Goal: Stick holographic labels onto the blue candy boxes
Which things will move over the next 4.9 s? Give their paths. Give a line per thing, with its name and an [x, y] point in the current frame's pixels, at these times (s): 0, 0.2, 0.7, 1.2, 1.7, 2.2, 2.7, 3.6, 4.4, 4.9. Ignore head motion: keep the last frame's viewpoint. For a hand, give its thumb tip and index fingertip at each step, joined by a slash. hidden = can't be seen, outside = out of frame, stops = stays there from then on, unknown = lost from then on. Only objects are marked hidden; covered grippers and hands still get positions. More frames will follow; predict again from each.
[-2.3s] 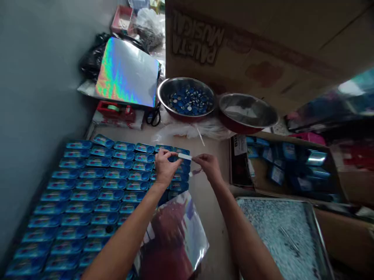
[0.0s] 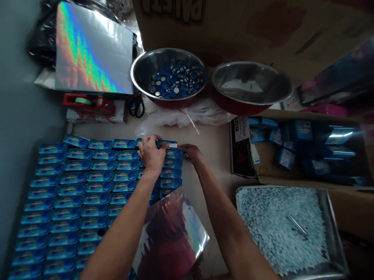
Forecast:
narrow silver label: [187, 156] [191, 158] [196, 164] [201, 172] [196, 167] [192, 168] [183, 165] [179, 154] [177, 153] [177, 157]
blue candy box: [174, 163] [174, 163] [188, 164] [187, 164] [189, 168] [185, 165] stops
left hand: [167, 144]/[162, 140] [163, 143]/[161, 138] [192, 170]/[191, 161] [190, 169]/[191, 160] [199, 177]/[193, 166] [187, 167]/[185, 166] [177, 162]/[176, 164] [173, 153]/[172, 154] [170, 153]/[166, 154] [145, 175]/[147, 165]
right hand: [176, 145]/[181, 149] [189, 142]/[192, 150] [197, 145]/[197, 153] [214, 142]/[212, 152] [203, 144]/[205, 153] [201, 151]/[201, 155] [190, 161]/[195, 157] [189, 153]/[190, 147] [180, 155]/[184, 151] [209, 186]/[210, 184]

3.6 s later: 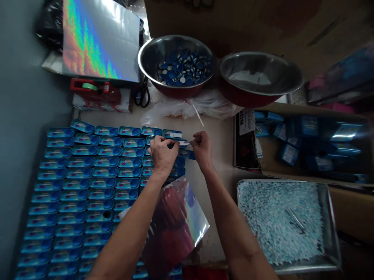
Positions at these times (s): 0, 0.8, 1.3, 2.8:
left hand: [177, 142]/[176, 143] [174, 142]/[170, 143] [150, 161]/[151, 153] outside
right hand: [193, 143]/[194, 137] [184, 145]/[187, 142] [212, 175]/[212, 175] [195, 215]/[202, 200]

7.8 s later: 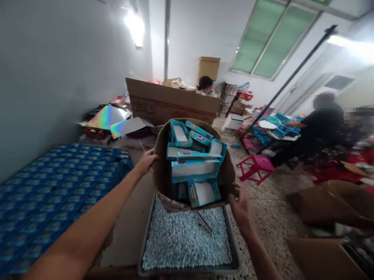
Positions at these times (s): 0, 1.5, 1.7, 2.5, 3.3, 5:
worn cardboard carton of teal trays: [194, 165] [196, 158] stops
teal display tray: hidden [143, 175] [149, 160] stops
teal display tray: hidden hidden hidden [114, 243] [96, 233] [98, 236]
teal display tray: hidden hidden hidden [140, 238] [143, 224] [143, 224]
bunch of blue candy boxes: hidden hidden hidden [69, 254] [73, 244] [108, 216]
right hand: [231, 193]/[231, 183] [128, 188]/[125, 187] [159, 158]/[161, 153] [141, 249]/[145, 248] [55, 271]/[66, 241] [94, 227]/[107, 199]

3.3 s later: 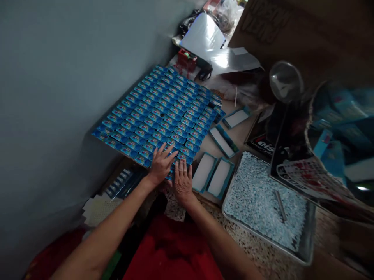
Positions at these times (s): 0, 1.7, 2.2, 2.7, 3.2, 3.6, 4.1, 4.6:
teal display tray: [203, 173] [202, 176] [211, 166] stops
bunch of blue candy boxes: [177, 167] [211, 160] [220, 155] stops
bunch of blue candy boxes: hidden [190, 151] [191, 150] [188, 168] [207, 177] [207, 174] [202, 177] [202, 177]
left hand: [174, 159]/[180, 153] [193, 190]/[200, 189] [172, 161]/[176, 160] [176, 193]/[177, 192] [197, 188]/[199, 180] [198, 183]/[200, 172] [189, 159]/[190, 154] [187, 169]/[190, 166]
right hand: [170, 179]/[176, 164] [195, 164]/[207, 146] [181, 162]/[184, 148] [184, 179]/[185, 159] [200, 189]/[198, 177] [199, 184]/[202, 170] [193, 154]/[204, 136] [191, 143]/[190, 127]

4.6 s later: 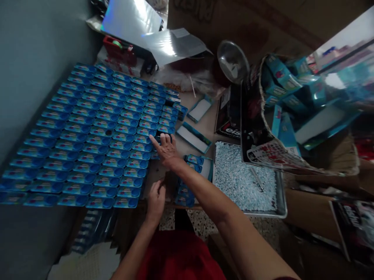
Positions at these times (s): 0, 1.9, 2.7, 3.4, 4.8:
teal display tray: [206, 173] [207, 184] [203, 184] stops
bunch of blue candy boxes: [162, 142] [210, 168] [210, 164] [210, 164] [211, 172]
bunch of blue candy boxes: [168, 121] [168, 121] [168, 121] [169, 125] [203, 191]
right hand: [160, 155]/[152, 138] [201, 179]/[200, 160] [203, 139]/[202, 138] [163, 137]/[164, 120] [204, 206]/[196, 197]

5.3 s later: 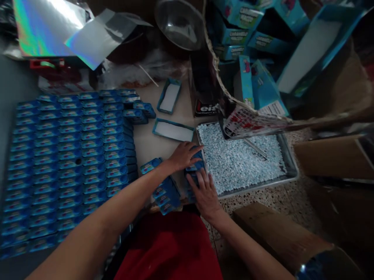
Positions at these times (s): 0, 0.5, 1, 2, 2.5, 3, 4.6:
teal display tray: [174, 131] [174, 131] [174, 131] [174, 132] [161, 135] [158, 137] [148, 132]
bunch of blue candy boxes: [195, 159] [180, 158] stops
bunch of blue candy boxes: [139, 112] [139, 112] [135, 109] [132, 108] [133, 110] [143, 109] [147, 116]
blue candy box: hidden hidden [110, 86] [110, 86] [110, 86] [110, 86] [124, 87]
left hand: [202, 160]/[204, 147] [161, 138]/[162, 128] [132, 118]/[127, 107] [161, 130]/[158, 126] [156, 144]/[149, 140] [150, 146]/[151, 138] [130, 140]/[132, 134]
right hand: [198, 191]/[190, 175] [172, 163]/[176, 138] [135, 124]/[141, 94] [130, 104]/[132, 81] [134, 121]/[131, 97] [144, 122]/[142, 91] [133, 95]/[129, 81]

